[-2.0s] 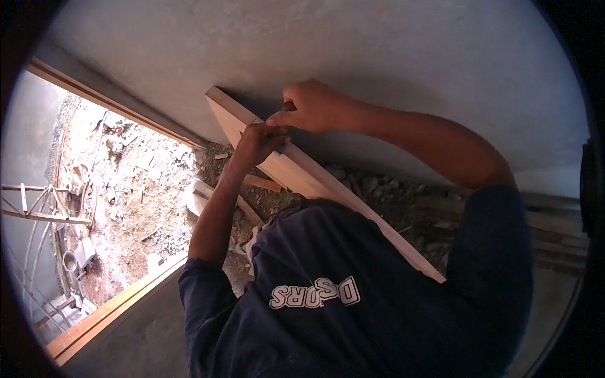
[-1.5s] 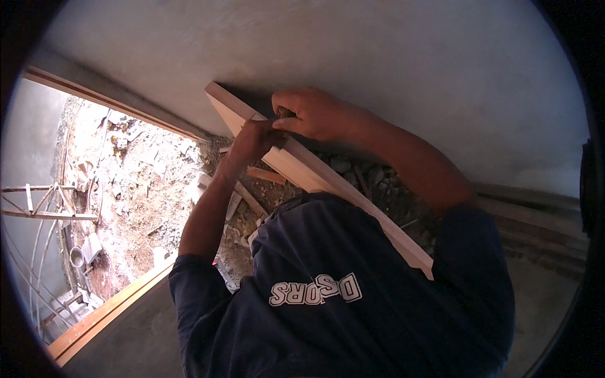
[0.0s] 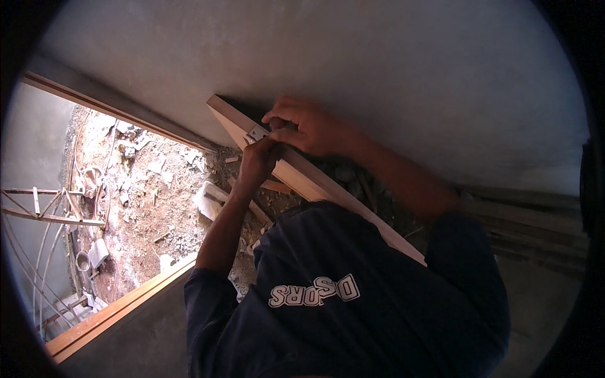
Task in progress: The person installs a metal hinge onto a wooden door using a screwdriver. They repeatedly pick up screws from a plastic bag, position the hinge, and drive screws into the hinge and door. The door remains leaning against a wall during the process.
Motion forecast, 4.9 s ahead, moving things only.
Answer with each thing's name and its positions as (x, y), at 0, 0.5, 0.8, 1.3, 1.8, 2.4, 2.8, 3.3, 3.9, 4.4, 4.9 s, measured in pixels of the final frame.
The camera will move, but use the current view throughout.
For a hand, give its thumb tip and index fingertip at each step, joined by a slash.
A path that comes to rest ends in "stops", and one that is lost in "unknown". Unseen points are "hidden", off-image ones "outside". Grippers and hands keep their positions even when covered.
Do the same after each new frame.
screwdriver with orange and black handle: (276, 124) (279, 120) (279, 122) (281, 123) (275, 126) (279, 125) (297, 133) (306, 131) (306, 141) (300, 139) (301, 139)
right hand: (274, 136)/(267, 121) (275, 131)/(265, 113) (274, 129)/(268, 110) (278, 127)/(269, 111) (273, 129)/(260, 116) (277, 132)/(263, 117) (300, 136)/(292, 117) (318, 126)/(317, 113) (310, 148)/(306, 140) (313, 146)/(308, 138) (316, 140)/(313, 137)

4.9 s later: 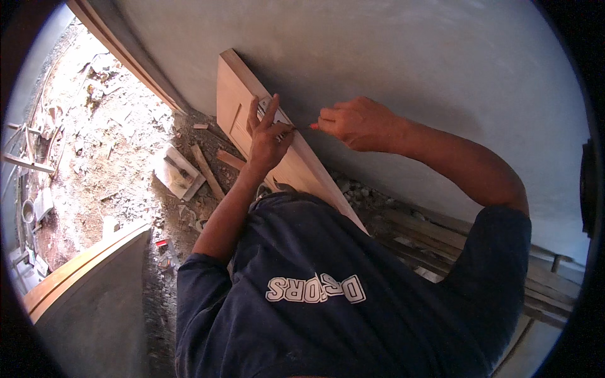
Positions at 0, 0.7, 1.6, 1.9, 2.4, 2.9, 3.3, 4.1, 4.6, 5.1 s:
left hand: (290, 134)/(291, 129) (292, 134)/(292, 130) (291, 134)/(291, 129) (293, 133)/(293, 128) (294, 133)/(293, 127) (293, 134)/(288, 115) (292, 142)/(261, 108) stops
right hand: (333, 132)/(328, 128) (328, 136)/(333, 128) (331, 128)/(336, 124) (329, 135)/(331, 126) (331, 126)/(332, 118) (333, 130)/(338, 127) (330, 128)/(343, 129) (327, 130)/(343, 131) (329, 127)/(334, 119) (324, 123)/(322, 116)

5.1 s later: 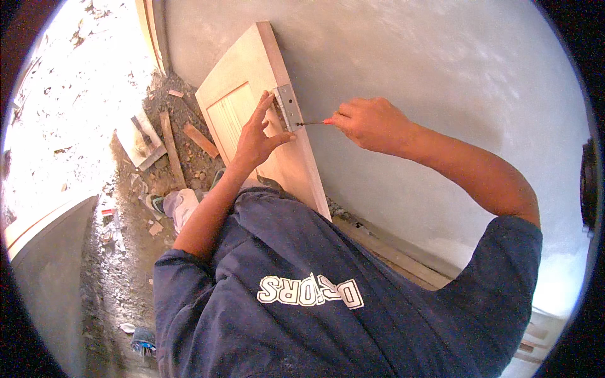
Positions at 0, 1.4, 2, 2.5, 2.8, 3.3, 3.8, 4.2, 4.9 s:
screwdriver with orange and black handle: (329, 122) (331, 118) (331, 119) (327, 117) (330, 116) (329, 120) (329, 114) (330, 114) (341, 117)
left hand: (293, 138)/(271, 94) (294, 139)/(272, 95) (294, 137)/(273, 94) (295, 137)/(275, 96) (297, 137)/(276, 96) (296, 136)/(274, 96) (298, 137)/(274, 95) (301, 135)/(277, 98) (357, 124)/(351, 87)
right hand: (340, 129)/(337, 122) (337, 121)/(336, 125) (335, 118)/(346, 123) (336, 123)/(346, 116) (336, 120)/(350, 127) (332, 127)/(348, 122) (335, 121)/(344, 109) (337, 117)/(350, 112) (346, 112)/(354, 117)

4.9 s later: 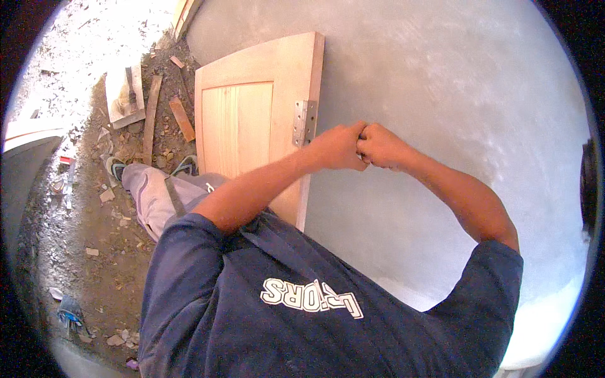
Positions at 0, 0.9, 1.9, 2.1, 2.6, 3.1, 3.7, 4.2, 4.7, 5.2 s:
screwdriver with orange and black handle: (348, 146) (356, 137) (348, 144) (349, 146) (346, 143) (349, 133) (348, 145) (347, 140) (348, 146) (345, 141)
left hand: (360, 157)/(366, 122) (356, 165)/(376, 136) (363, 158)/(365, 122) (355, 161)/(361, 130) (361, 157)/(364, 120) (358, 156)/(370, 128) (360, 156)/(364, 130) (361, 159)/(363, 121) (356, 160)/(361, 131) (359, 153)/(359, 126)
right hand: (356, 143)/(360, 149) (354, 151)/(354, 149) (360, 153)/(363, 147) (359, 154)/(363, 151) (358, 151)/(361, 144) (353, 144)/(352, 142) (360, 155)/(362, 150) (358, 150)/(361, 142) (353, 154)/(355, 149) (352, 149)/(356, 145)

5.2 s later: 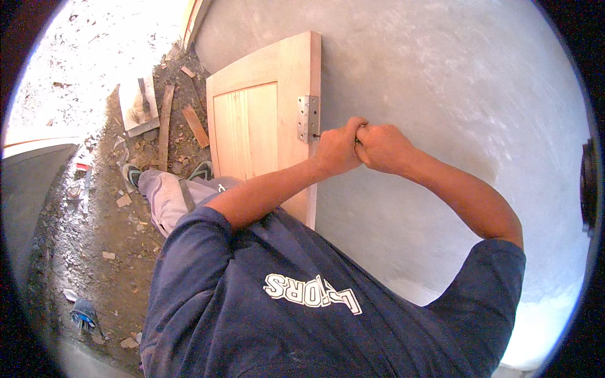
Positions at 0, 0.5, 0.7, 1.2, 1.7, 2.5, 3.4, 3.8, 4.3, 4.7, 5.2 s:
screwdriver with orange and black handle: (350, 138) (351, 138) (341, 136) (334, 138) (336, 137) (335, 137) (346, 145) (353, 137) (348, 142) (347, 142) (346, 137)
left hand: (365, 149)/(362, 122) (352, 153)/(357, 122) (309, 127)/(294, 88) (301, 133)/(289, 96) (299, 135)/(287, 98) (300, 138)/(284, 105) (366, 154)/(359, 120) (358, 157)/(366, 129) (362, 151)/(361, 124) (339, 150)/(350, 119) (304, 137)/(289, 98)
right hand: (357, 145)/(361, 142) (351, 142)/(351, 138) (345, 141)/(346, 137) (340, 143)/(340, 139) (346, 143)/(343, 141) (346, 144)/(342, 142) (358, 155)/(363, 149) (353, 144)/(353, 147) (361, 155)/(363, 148) (349, 147)/(351, 144) (353, 148)/(343, 140)

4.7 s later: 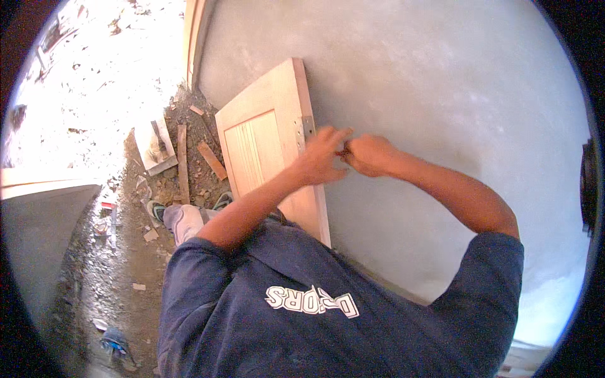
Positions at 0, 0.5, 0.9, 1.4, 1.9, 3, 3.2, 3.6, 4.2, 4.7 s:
screwdriver with orange and black handle: (342, 152) (340, 148) (342, 169) (329, 171) (330, 164) (341, 156) (341, 153) (346, 156) (347, 154) (345, 150)
left hand: (337, 161)/(341, 131) (305, 155)/(284, 122) (297, 150)/(280, 119) (293, 149)/(280, 123) (296, 146)/(280, 133) (364, 169)/(341, 123) (362, 168)/(342, 124) (365, 164)/(354, 138) (357, 165)/(354, 133) (355, 161)/(355, 138)
right hand: (344, 157)/(348, 154) (347, 157)/(338, 151) (344, 177)/(339, 165) (333, 180)/(326, 169) (337, 175)/(327, 164) (348, 160)/(348, 152) (350, 159)/(353, 150) (355, 161)/(359, 155) (356, 160)/(360, 153) (348, 159)/(352, 156)

